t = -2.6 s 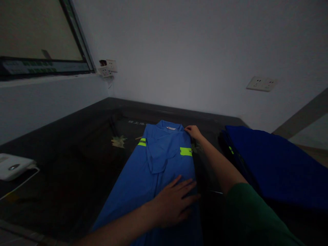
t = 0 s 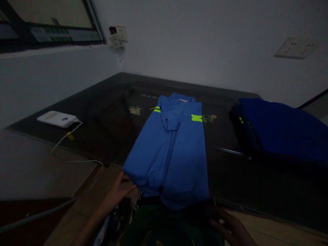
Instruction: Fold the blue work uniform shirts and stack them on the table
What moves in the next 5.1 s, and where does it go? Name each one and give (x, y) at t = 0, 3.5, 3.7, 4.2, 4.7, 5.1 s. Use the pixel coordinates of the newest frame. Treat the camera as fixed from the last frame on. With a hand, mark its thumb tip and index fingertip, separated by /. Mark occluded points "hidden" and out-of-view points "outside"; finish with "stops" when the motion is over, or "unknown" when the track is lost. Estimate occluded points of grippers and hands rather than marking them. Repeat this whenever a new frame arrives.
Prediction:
light blue work shirt with neon stripes: (173, 150) (185, 155) stops
right hand: (209, 219)/(205, 211) (210, 116)/(209, 112) (209, 115)/(209, 108) (193, 126)/(195, 117) (196, 129)/(204, 121) (198, 118)/(200, 113)

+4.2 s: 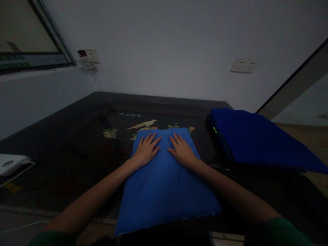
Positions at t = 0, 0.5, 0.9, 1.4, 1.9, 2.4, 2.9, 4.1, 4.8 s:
light blue work shirt with neon stripes: (167, 176) (166, 174) (166, 175) (166, 176) (166, 176) (165, 174) (167, 179) (198, 155) (267, 131)
left hand: (159, 147)/(161, 138) (156, 149)/(155, 138) (154, 138)/(156, 130) (160, 167)/(166, 155) (159, 207)/(168, 185) (165, 227)/(176, 197) (134, 159)/(135, 153) (163, 117)/(165, 108) (236, 105)/(232, 100)
right hand: (169, 146)/(171, 135) (174, 148)/(181, 137) (175, 135)/(177, 128) (177, 155)/(175, 143) (190, 183)/(189, 164) (182, 200)/(179, 178) (214, 186)/(211, 175) (240, 164)/(231, 156) outside/(324, 141)

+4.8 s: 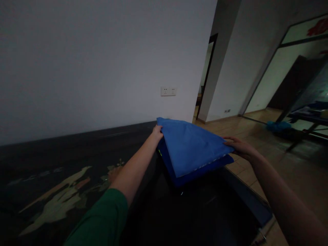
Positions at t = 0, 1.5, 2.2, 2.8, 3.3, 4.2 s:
light blue work shirt with neon stripes: (191, 143) (183, 150) (192, 165) stops
left hand: (166, 126)/(163, 121) (180, 179)/(184, 170) outside outside outside outside
right hand: (223, 142)/(222, 138) (202, 145)/(201, 141) outside outside outside outside

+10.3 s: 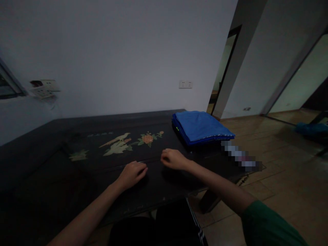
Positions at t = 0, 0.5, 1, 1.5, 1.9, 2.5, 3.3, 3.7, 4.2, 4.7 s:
left hand: (147, 170)/(145, 174) (144, 168)/(145, 169) (144, 168)/(146, 168) (143, 168)/(146, 169) (143, 168)/(145, 169) (143, 168)/(146, 169) (142, 173)/(144, 174) stops
right hand: (163, 159)/(164, 161) (149, 168)/(148, 168) (149, 167)/(149, 168) (150, 167)/(149, 168) (149, 167)/(149, 168) (150, 167)/(149, 168) (149, 172)/(150, 173) (151, 173)/(151, 175) (183, 134)/(182, 137) (203, 122)/(205, 123)

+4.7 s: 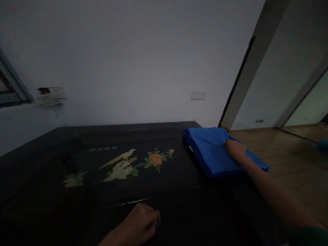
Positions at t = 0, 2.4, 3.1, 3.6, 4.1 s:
light blue work shirt with neon stripes: (219, 149) (159, 201) (153, 196) (151, 195) (148, 193)
left hand: (151, 224)/(156, 228) (135, 137)/(135, 140) (155, 197)/(145, 168) unknown
right hand: (225, 145)/(226, 146) (178, 138)/(177, 138) (153, 203)/(143, 192) (199, 150)/(197, 151) (224, 149)/(224, 155)

